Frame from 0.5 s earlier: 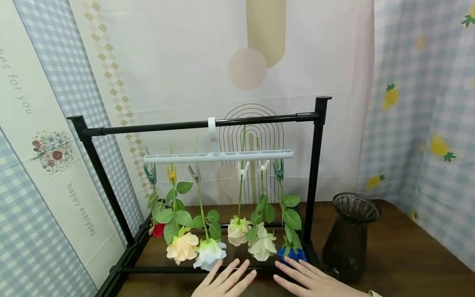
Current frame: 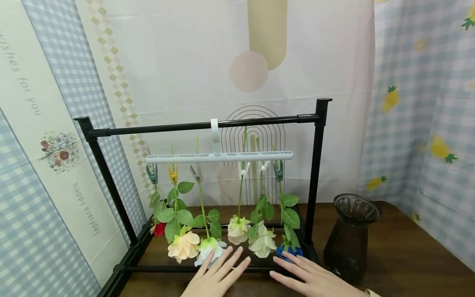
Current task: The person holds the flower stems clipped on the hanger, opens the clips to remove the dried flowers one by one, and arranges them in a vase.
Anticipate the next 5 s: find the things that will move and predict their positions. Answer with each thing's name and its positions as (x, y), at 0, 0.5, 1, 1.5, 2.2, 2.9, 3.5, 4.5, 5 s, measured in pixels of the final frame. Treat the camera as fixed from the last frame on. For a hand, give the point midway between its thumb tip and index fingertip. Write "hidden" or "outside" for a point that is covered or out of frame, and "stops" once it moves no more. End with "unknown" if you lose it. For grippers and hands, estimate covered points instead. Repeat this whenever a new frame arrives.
red rose: (158, 219) (158, 219) (158, 219) (158, 219) (159, 224) (174, 222) (173, 222) (165, 225) (158, 221)
pale blue clip hanger: (220, 157) (220, 157) (220, 157) (220, 157) (220, 157) (222, 153) (223, 153) (228, 152) (229, 152)
left hand: (249, 279) (191, 217) (156, 201) (152, 187) (152, 190) (162, 190) (162, 192) (156, 197) (150, 193)
right hand: (282, 289) (260, 266) (228, 246) (198, 214) (169, 195) (165, 190) (158, 183) (163, 182) (161, 187)

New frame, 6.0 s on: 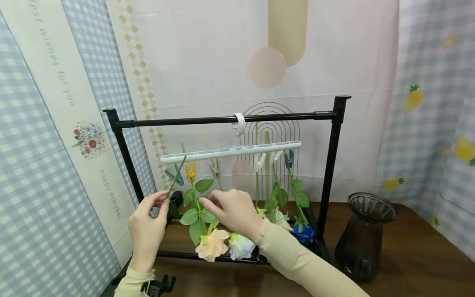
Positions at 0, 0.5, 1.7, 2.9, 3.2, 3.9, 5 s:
red rose: (168, 200) (157, 216) (222, 215) (256, 204) (292, 179) (372, 140) (384, 157)
left hand: (169, 196) (198, 202) (256, 224) (291, 225) (303, 225) (330, 231) (359, 227)
right hand: (207, 204) (222, 221) (262, 227) (289, 218) (314, 199) (367, 170) (377, 187)

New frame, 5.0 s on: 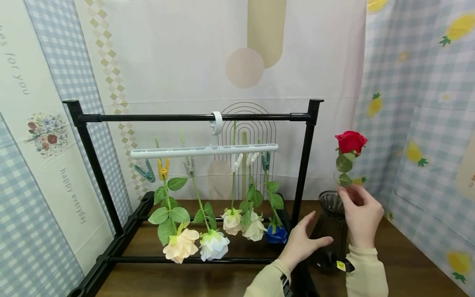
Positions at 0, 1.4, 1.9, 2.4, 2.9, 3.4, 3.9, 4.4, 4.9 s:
red rose: (347, 158) (329, 189) (333, 197) (332, 195) stops
left hand: (325, 221) (332, 219) (331, 220) (320, 217) (297, 214) (253, 201) (197, 181) (172, 180) (170, 181)
right hand: (341, 185) (339, 195) (338, 196) (333, 195) (322, 198) (311, 200) (292, 204) (253, 203) (196, 188)

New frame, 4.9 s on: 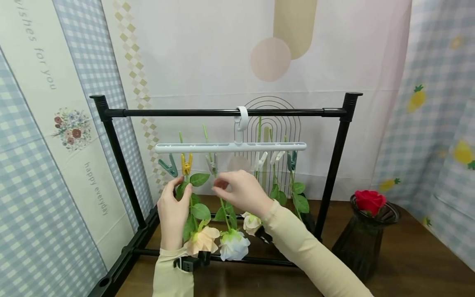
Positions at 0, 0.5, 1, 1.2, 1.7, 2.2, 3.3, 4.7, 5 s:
peach rose: (197, 219) (198, 219) (201, 221) (202, 220) (194, 219) (185, 218) (160, 211) (185, 227) (190, 225)
left hand: (189, 181) (191, 181) (193, 179) (192, 179) (190, 181) (178, 183) (157, 184) (231, 202) (238, 208)
right hand: (215, 189) (191, 171) (190, 167) (191, 167) (192, 167) (194, 168) (191, 170) (237, 200) (246, 205)

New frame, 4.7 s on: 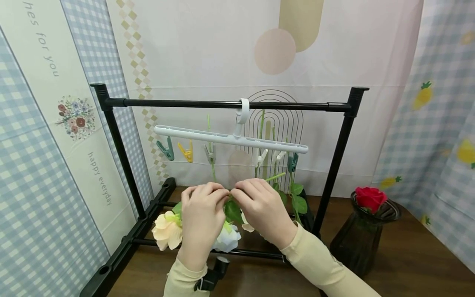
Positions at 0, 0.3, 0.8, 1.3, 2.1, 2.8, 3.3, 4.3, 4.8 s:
peach rose: (182, 219) (187, 218) (193, 208) (209, 195) (259, 165) (389, 127) (400, 126) (390, 146) (394, 161)
left hand: (230, 196) (237, 202) (246, 211) (262, 212) (300, 220) (326, 238) (344, 224) (355, 226) (353, 224)
right hand: (235, 194) (245, 199) (256, 211) (266, 214) (300, 199) (384, 179) (392, 178) (381, 189) (390, 186)

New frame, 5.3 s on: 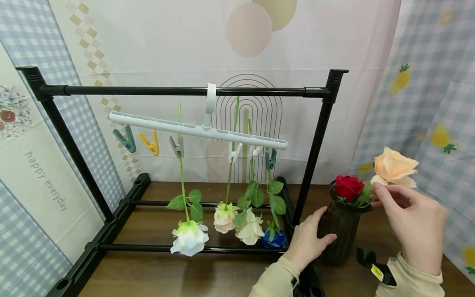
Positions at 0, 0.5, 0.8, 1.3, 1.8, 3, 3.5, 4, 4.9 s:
peach rose: (387, 175) (377, 175) stops
pale blue-white rose: (188, 219) (188, 219) (188, 219) (188, 219) (188, 219) (188, 219) (179, 220) (185, 220) (149, 206)
pale blue clip hanger: (201, 131) (201, 131) (201, 131) (201, 131) (201, 131) (201, 131) (201, 131) (203, 132) (212, 130)
left hand: (334, 220) (328, 208) (327, 200) (287, 188) (205, 177) (180, 173) (183, 177) (188, 179) (170, 180)
right hand: (376, 184) (351, 184) (344, 184) (333, 185) (333, 187) (196, 160) (178, 155) (181, 151) (186, 153)

